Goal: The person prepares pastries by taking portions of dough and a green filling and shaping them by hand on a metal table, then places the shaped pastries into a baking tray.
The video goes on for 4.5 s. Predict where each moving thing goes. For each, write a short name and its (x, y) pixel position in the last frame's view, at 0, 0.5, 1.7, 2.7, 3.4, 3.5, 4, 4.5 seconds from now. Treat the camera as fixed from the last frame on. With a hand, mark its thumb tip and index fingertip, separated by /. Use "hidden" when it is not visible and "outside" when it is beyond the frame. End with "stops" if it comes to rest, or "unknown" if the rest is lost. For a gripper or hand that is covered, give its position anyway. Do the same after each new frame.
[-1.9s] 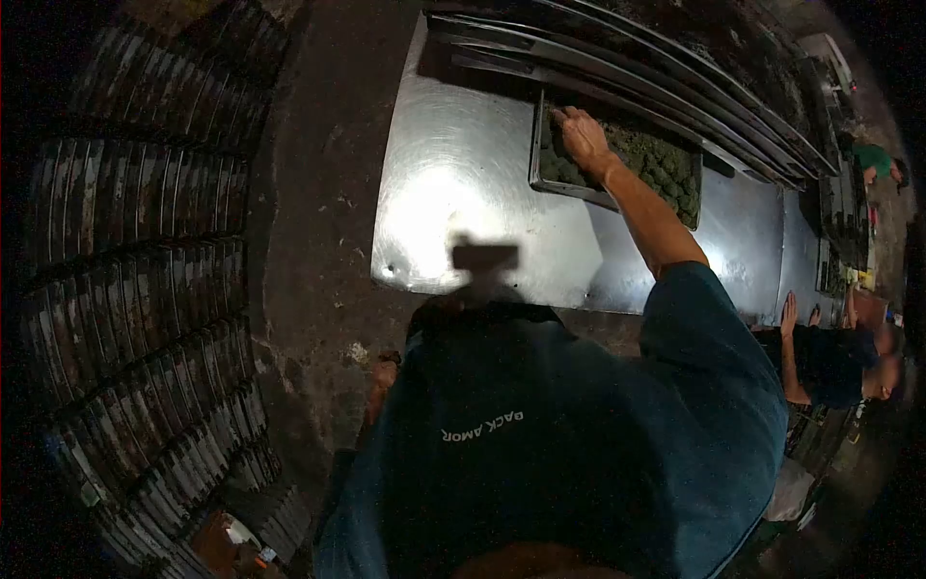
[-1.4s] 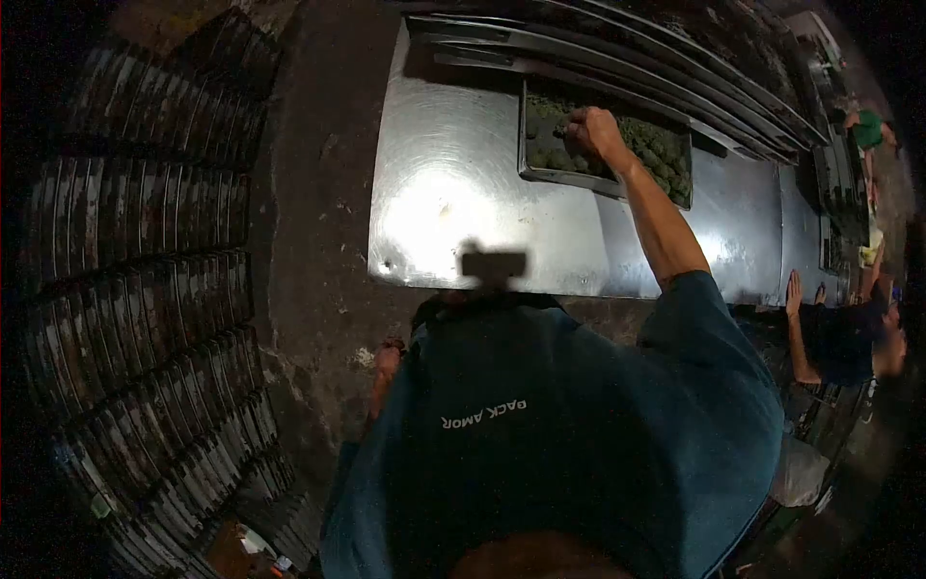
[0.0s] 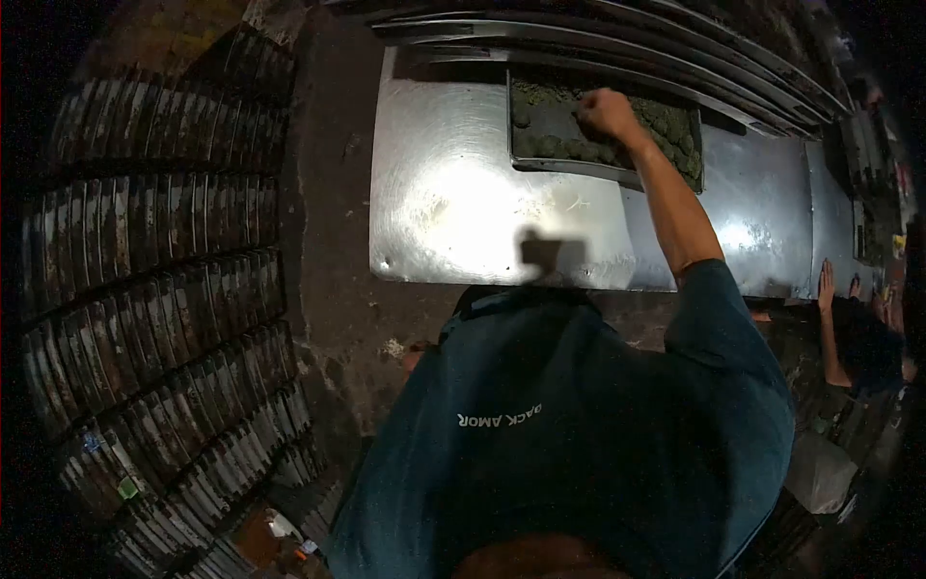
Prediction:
left hand: (408, 334)/(419, 330) (399, 338)/(406, 334) (413, 340)/(412, 337) (410, 346)/(412, 350) (407, 335)/(409, 339) (403, 332)/(403, 337) (394, 319)/(393, 326) (403, 350)/(406, 351)
right hand: (583, 107)/(586, 104) (630, 88)/(626, 112) (634, 85)/(619, 107) (522, 85)/(516, 76) (568, 102)/(567, 95) (591, 85)/(588, 84) (588, 83)/(599, 100) (548, 112)/(547, 104)

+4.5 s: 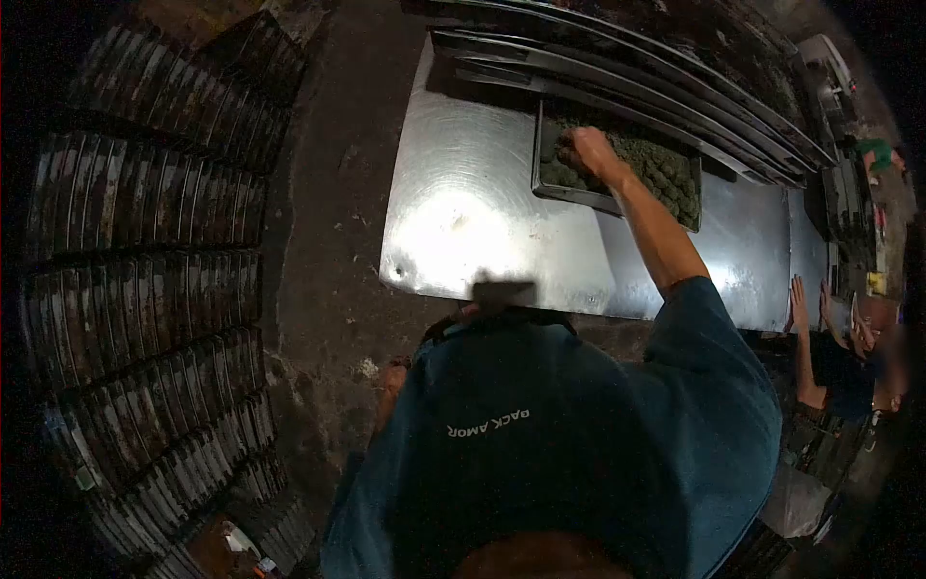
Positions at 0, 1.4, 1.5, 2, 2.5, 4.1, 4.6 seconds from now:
left hand: (391, 367)/(394, 369) (401, 344)/(399, 348) (391, 351)/(390, 354) (395, 333)/(397, 334) (394, 322)/(396, 325) (362, 394)/(371, 396) (393, 325)/(400, 322)
right hand: (569, 145)/(568, 138) (671, 129)/(662, 143) (667, 130)/(654, 136) (674, 138)/(663, 158) (601, 131)/(602, 145) (656, 129)/(647, 127) (672, 133)/(660, 146)

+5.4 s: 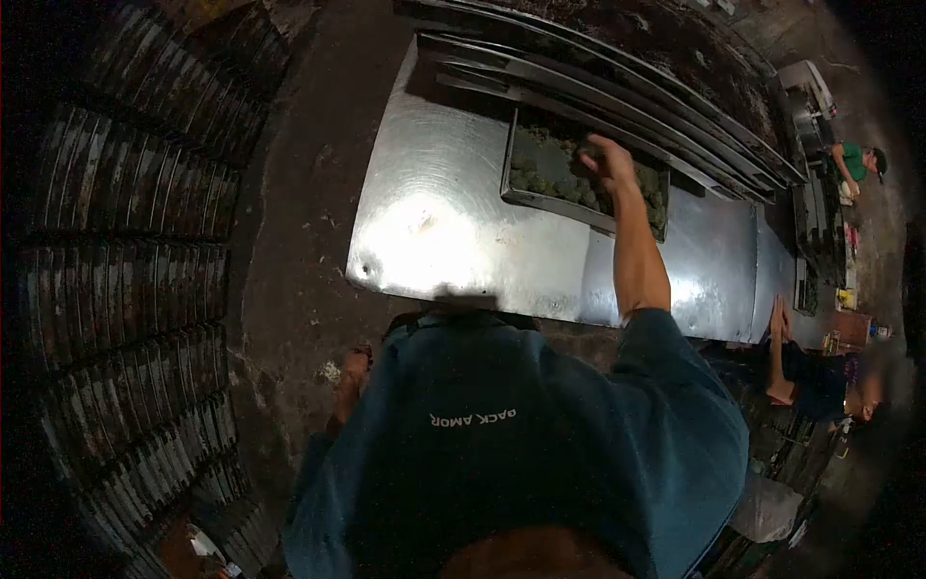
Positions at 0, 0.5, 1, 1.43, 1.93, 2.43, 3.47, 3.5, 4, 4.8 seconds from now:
green filling ball: (590, 152) (608, 171) (627, 193) (640, 186) (630, 194) hidden hidden hidden hidden hidden
green filling ball: hidden hidden hidden hidden hidden hidden hidden hidden (621, 167) (636, 184)
left hand: (366, 344)/(372, 346) (372, 328)/(374, 332) (312, 392)/(321, 385) (374, 333)/(371, 333) (382, 310)/(375, 308) (370, 320)/(364, 322) (371, 336)/(380, 327) (359, 355)/(369, 346) (348, 338)/(358, 335) (380, 323)/(377, 318)
right hand: (595, 138)/(589, 140) (645, 151)/(632, 162) (649, 173)/(634, 177) (652, 166)/(639, 167) (640, 171)/(635, 169) (565, 145)/(568, 145) (552, 150)/(558, 153) (550, 148)/(556, 149) (647, 151)/(628, 152) (677, 185)/(658, 191)

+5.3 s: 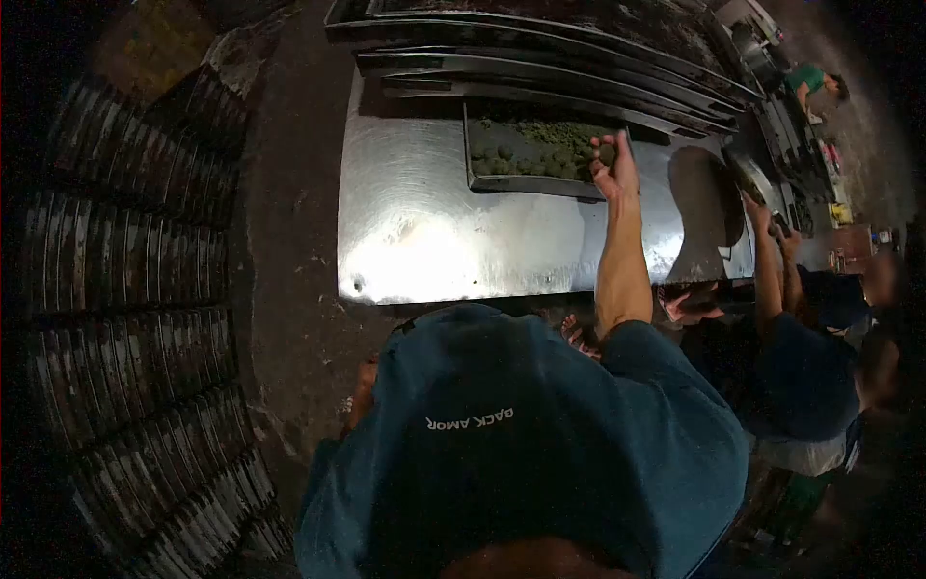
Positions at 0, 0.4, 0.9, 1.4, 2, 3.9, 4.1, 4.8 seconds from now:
green filling ball: hidden hidden hidden hidden hidden (575, 126) (598, 136) hidden
left hand: (387, 347)/(383, 343) (356, 406)/(360, 408) (381, 345)/(385, 348) (385, 356)/(384, 360) (378, 360)/(382, 363) (399, 342)/(399, 347) (414, 344)/(413, 349) (402, 286)/(399, 277)
right hand: (626, 132)/(612, 138) (611, 119)/(601, 131) (573, 116)/(568, 125) (534, 127)/(534, 121) (541, 135)/(544, 139) (588, 110)/(580, 113) (605, 111)/(594, 117) (549, 108)/(543, 123)

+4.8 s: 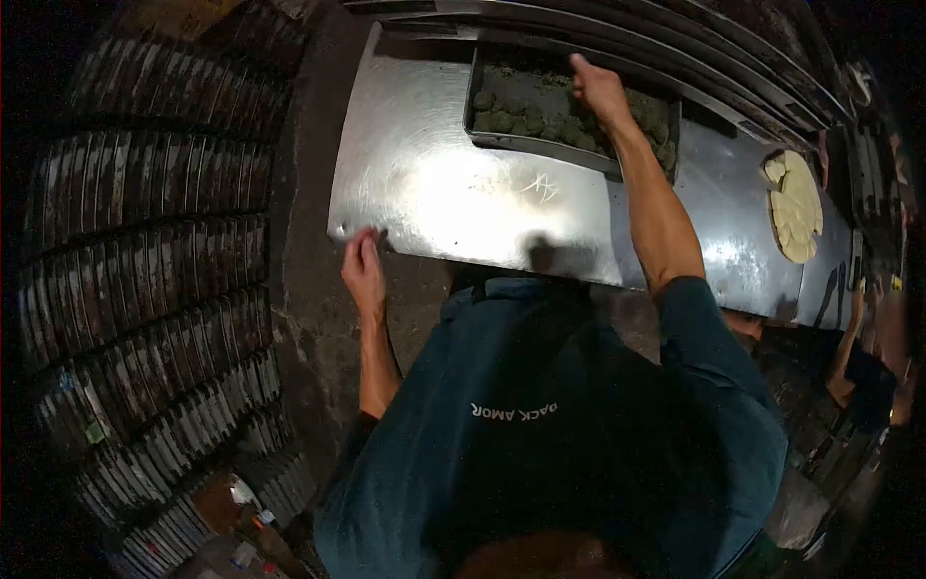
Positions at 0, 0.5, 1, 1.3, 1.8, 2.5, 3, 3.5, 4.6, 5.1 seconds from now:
cluster of pale yellow dough pieces: (796, 210) (796, 210) (796, 210) (796, 210) (796, 210) (796, 210) (796, 210) (796, 210) (789, 249) (697, 230)
left hand: (369, 239)/(371, 229) (577, 284)/(595, 257) (722, 401)/(733, 393) (556, 223)/(550, 204) (563, 245)/(562, 205) (643, 234)/(647, 224) (775, 358)/(784, 347) (795, 292)/(789, 295) (806, 247)/(798, 230) (698, 223)/(692, 202)
right hand: (573, 62)/(568, 78) (688, 260)/(688, 249) (701, 377)/(720, 365) (729, 346)/(741, 338) (690, 150)/(696, 134) (692, 335)/(712, 321) (708, 339)/(723, 330) (788, 315)/(805, 300) (806, 245)/(804, 240) (736, 221)/(730, 203)

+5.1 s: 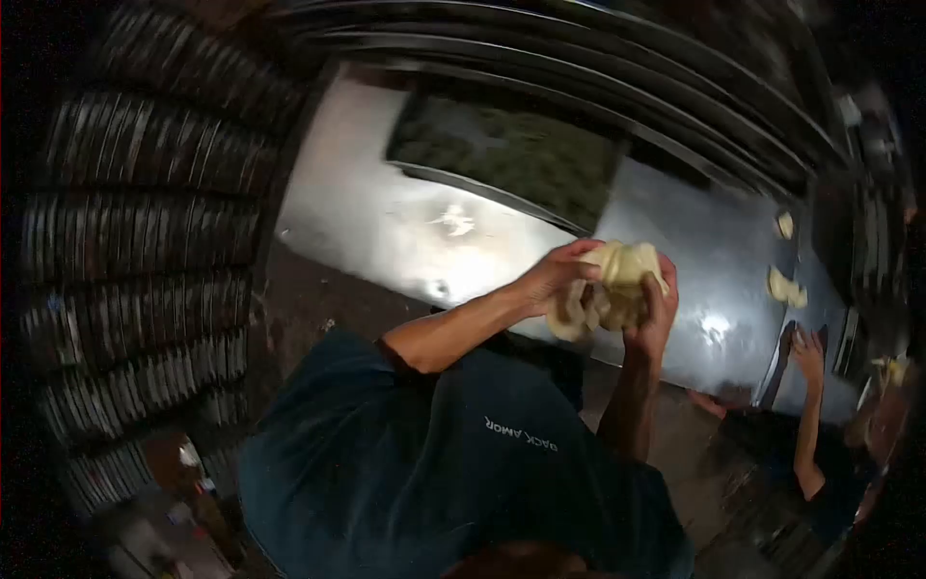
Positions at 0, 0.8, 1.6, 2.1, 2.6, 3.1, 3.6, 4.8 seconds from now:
cluster of pale yellow dough pieces: (611, 284) (356, 139) (354, 129) stops
single pale dough portion: hidden (298, 206) (263, 167) (229, 125) (309, 174) (322, 141) (335, 140) (317, 143)
green filling ball: hidden hidden hidden hidden hidden (404, 111) (339, 143) hidden
left hand: (595, 273)/(603, 250) (300, 206)/(298, 200) (252, 161)/(265, 159) (212, 91)/(230, 109) (308, 162)/(327, 158) (330, 142)/(339, 145) (332, 142)/(344, 134) (315, 109)/(334, 126)
right hand: (645, 276)/(647, 255) (311, 210)/(310, 190) (259, 166)/(275, 151) (225, 80)/(234, 108) (296, 212)/(295, 192) (393, 126)/(407, 99) (350, 129)/(361, 113) (313, 158)/(309, 148)

